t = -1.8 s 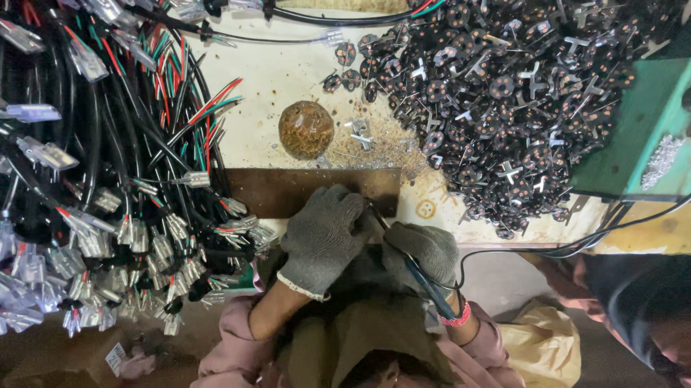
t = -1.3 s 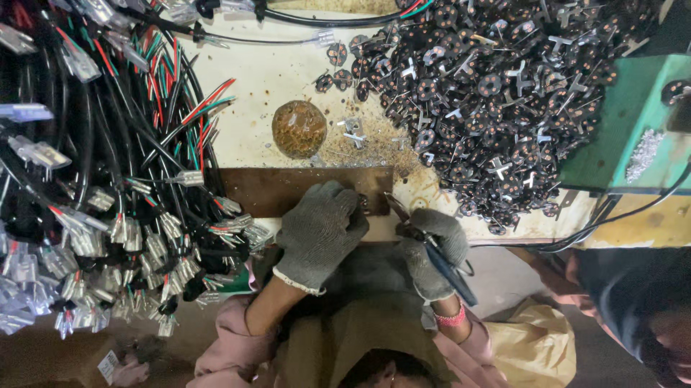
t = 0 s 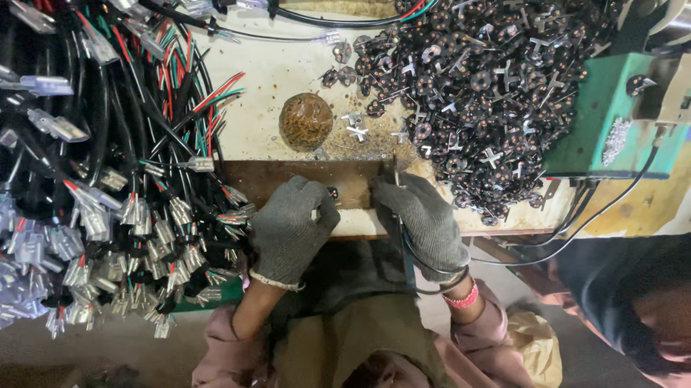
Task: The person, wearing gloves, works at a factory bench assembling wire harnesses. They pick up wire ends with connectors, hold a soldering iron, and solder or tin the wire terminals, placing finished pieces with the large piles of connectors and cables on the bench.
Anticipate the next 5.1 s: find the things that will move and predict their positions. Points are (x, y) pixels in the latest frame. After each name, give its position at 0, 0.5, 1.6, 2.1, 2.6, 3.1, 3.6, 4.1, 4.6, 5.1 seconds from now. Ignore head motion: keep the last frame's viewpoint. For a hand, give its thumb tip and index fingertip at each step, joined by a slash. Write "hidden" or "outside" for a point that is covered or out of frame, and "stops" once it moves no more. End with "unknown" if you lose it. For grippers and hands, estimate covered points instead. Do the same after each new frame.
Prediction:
blue-handled soldering iron: (406, 232) (439, 226) (435, 225) (434, 218) (427, 221) (452, 250) (418, 240) (421, 246) (415, 257) (430, 248)
black cable with colored leads: hidden hidden hidden hidden hidden (361, 262) (341, 230) (349, 240) (351, 237) hidden
round black contact disc: (333, 193) (333, 194) (395, 199) hidden hidden hidden hidden hidden hidden hidden
left hand: (324, 198)/(320, 205) (322, 198)/(319, 205) (331, 235)/(332, 212) (335, 232)/(325, 214) (128, 145)/(119, 135) (330, 284)/(337, 258) (343, 236)/(344, 229) (352, 246)/(351, 230) (350, 246)/(347, 232) (359, 250)/(358, 239)
right hand: (386, 210)/(388, 194) (402, 207)/(409, 183) (414, 195)/(435, 189) (403, 194)/(425, 188) (404, 196)/(422, 189) (414, 218)/(398, 212) (384, 229)/(392, 220) (368, 236)/(390, 219) (370, 239)/(381, 232) (383, 236)/(411, 214)

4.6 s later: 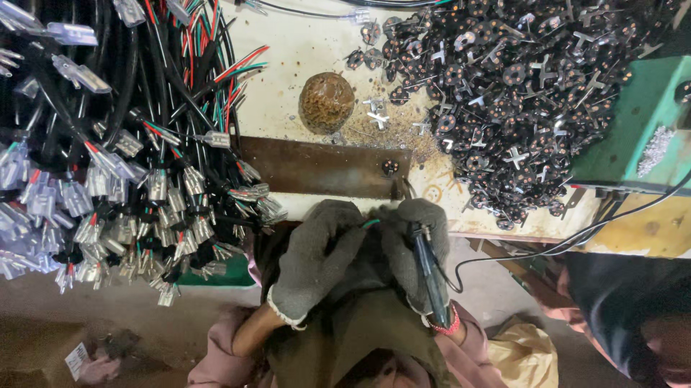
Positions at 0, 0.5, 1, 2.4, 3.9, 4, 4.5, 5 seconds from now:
blue-handled soldering iron: (424, 254) (441, 246) (440, 246) (430, 261) (420, 253) (415, 252) stops
round black contact disc: (390, 167) (390, 167) (390, 167) (374, 184) (382, 193) (378, 188) stops
left hand: (360, 236)/(358, 222) (368, 241)/(369, 230) (377, 239)/(376, 231) (365, 199)/(361, 192) (371, 206)/(373, 185) (370, 203)/(371, 188) (373, 212)/(371, 191) (373, 211)/(371, 189)
right hand: (380, 232)/(392, 225) (394, 230)/(425, 209) (394, 227)/(428, 214) (410, 235)/(414, 224) (395, 236)/(403, 221) stops

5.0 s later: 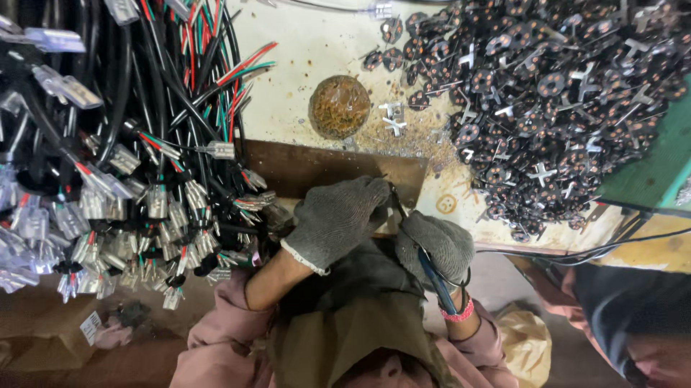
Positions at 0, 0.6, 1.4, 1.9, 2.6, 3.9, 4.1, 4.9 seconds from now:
blue-handled soldering iron: (423, 259) (424, 269) (446, 240) (436, 248) (406, 242) (433, 241) (442, 239) (444, 241)
black cable with colored leads: hidden hidden hidden hidden hidden (370, 222) (377, 214) (319, 154)
round black contact disc: (388, 185) (389, 199) (380, 191) (381, 197) (371, 182) (374, 194) (384, 194) (292, 124)
left hand: (382, 212)/(382, 189) (382, 224)/(379, 205) (373, 207)/(371, 196) (377, 212)/(373, 202) (361, 197)/(361, 185) (366, 225)/(368, 212) (376, 219)/(380, 211) (330, 149)/(322, 144)
right hand: (399, 236)/(411, 225) (405, 252)/(413, 240) (431, 226)/(437, 214) (426, 226)/(427, 217) (375, 219)/(392, 205) (388, 231)/(427, 193) (393, 219)/(427, 196) (412, 207)/(446, 203)

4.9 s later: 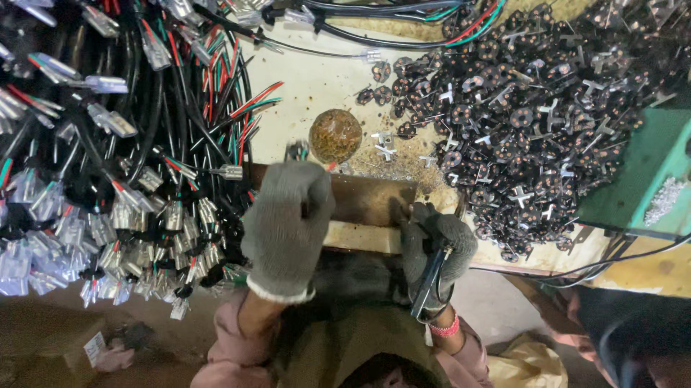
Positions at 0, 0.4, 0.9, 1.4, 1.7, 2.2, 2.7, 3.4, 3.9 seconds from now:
blue-handled soldering iron: (438, 262) (409, 257) (417, 256) (417, 251) (437, 262) (419, 277) (424, 273) (422, 281) (413, 277)
black cable with colored leads: (318, 178) (382, 243) hidden hidden hidden hidden hidden hidden hidden
round black contact disc: (296, 152) (379, 213) stops
left hand: (328, 174)/(321, 169) (376, 246)/(373, 235) (370, 226)/(369, 215) (376, 225)/(372, 208) (372, 220)/(369, 211) (377, 225)/(372, 210) (377, 225)/(375, 211) (378, 230)/(374, 216) (378, 238)/(376, 216)
right hand: (408, 228)/(439, 225) (406, 231)/(397, 215) (392, 229)/(406, 213) (385, 224)/(404, 209) (413, 242)/(426, 227) (393, 260)/(403, 247) (397, 254)/(407, 243) (400, 263)/(408, 250) (392, 254)/(400, 246)

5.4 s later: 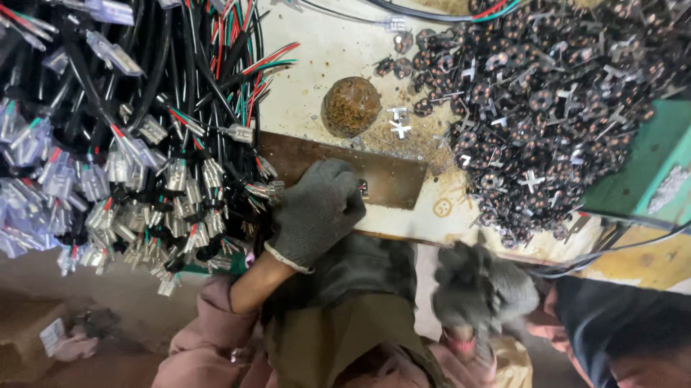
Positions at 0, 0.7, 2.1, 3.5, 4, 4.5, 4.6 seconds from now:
blue-handled soldering iron: (486, 296) (463, 249) (452, 281) (452, 228) (424, 257) (435, 245) (436, 244)
round black contact disc: (362, 186) (372, 186) (386, 197) hidden hidden hidden hidden
round black contact disc: hidden (418, 186) (411, 171) stops
left hand: (364, 199)/(361, 189) (367, 199)/(365, 189) (378, 209)/(372, 202) (122, 160)/(95, 132) (351, 262)/(358, 227) (363, 228)/(365, 211) (366, 231)/(370, 213)
right hand: (444, 236)/(463, 230) (432, 195)/(451, 189) (435, 237)/(443, 225) (436, 192)/(452, 190) (404, 235)/(401, 225) (397, 226)/(428, 210) (385, 224)/(424, 203)

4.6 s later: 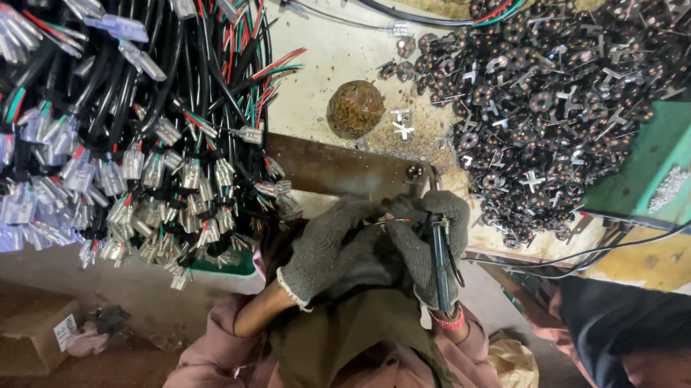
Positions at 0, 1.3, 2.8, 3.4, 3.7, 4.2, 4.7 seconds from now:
blue-handled soldering iron: (439, 244) (447, 255) (431, 261) (420, 261) (424, 260) stops
black cable with colored leads: (376, 223) (387, 235) (378, 186) hidden hidden hidden hidden
round black contact disc: (415, 172) (415, 172) (387, 188) stops
left hand: (370, 231)/(375, 213) (383, 240)/(383, 235) (378, 201)/(368, 198) (382, 216)/(384, 197) (386, 210)/(384, 196) (382, 209)/(382, 195) (384, 215)/(382, 203)
right hand: (389, 225)/(428, 204) (399, 237)/(441, 217) (409, 242)/(418, 230) (398, 238)/(407, 227) (400, 235)/(409, 224) (403, 242)/(412, 227) (397, 236)/(406, 226)

